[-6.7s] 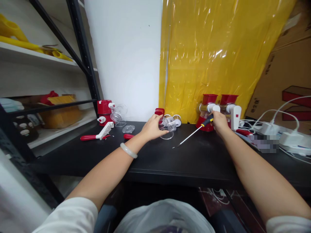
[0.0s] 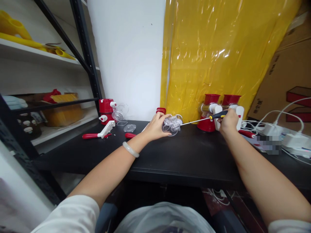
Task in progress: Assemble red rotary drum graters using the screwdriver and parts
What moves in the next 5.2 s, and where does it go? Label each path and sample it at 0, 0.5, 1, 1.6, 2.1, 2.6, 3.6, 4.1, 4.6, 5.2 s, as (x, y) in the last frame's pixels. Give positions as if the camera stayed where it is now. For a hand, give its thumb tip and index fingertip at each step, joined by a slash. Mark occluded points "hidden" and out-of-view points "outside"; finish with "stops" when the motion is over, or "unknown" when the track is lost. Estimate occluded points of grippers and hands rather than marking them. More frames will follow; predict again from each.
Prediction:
black and yellow screwdriver: (209, 118) (208, 118) (206, 118) (203, 118) stops

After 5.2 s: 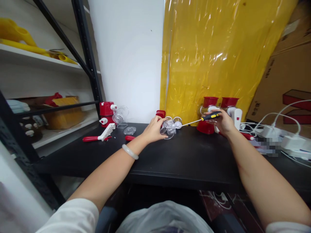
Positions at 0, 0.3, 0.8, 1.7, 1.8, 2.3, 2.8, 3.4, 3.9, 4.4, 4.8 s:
left hand: (168, 138)/(168, 120) (167, 137)/(168, 120) (167, 138)/(168, 120) (167, 137)/(169, 119) (167, 137)/(168, 119) (167, 137)/(168, 119) (167, 137)/(167, 116) (167, 135)/(162, 119) (169, 136)/(162, 122) (169, 135)/(167, 127) (169, 134)/(163, 131)
right hand: (217, 110)/(214, 111) (218, 109)/(213, 113) (218, 109)/(213, 113) (220, 107)/(214, 111) (220, 107)/(214, 111) (219, 109)/(213, 110) (215, 109)/(213, 108) (217, 112)/(216, 116) (220, 111)/(218, 117) (221, 111)/(219, 119) (216, 113)/(216, 119)

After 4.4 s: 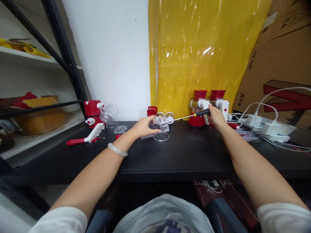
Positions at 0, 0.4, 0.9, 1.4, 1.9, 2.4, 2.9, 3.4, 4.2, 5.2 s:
left hand: (161, 132)/(158, 124) (160, 131)/(154, 128) (158, 130)/(153, 127) (157, 130)/(152, 128) (157, 130)/(153, 127) (157, 130)/(152, 127) (157, 130)/(152, 127) (157, 130)/(154, 127) stops
right hand: (210, 104)/(208, 112) (205, 107)/(205, 112) (205, 107)/(205, 112) (204, 108)/(203, 112) (205, 107)/(201, 110) (206, 106)/(200, 110) (205, 107)/(202, 111) (206, 107)/(202, 111) (203, 109)/(203, 113) (201, 110)/(200, 115)

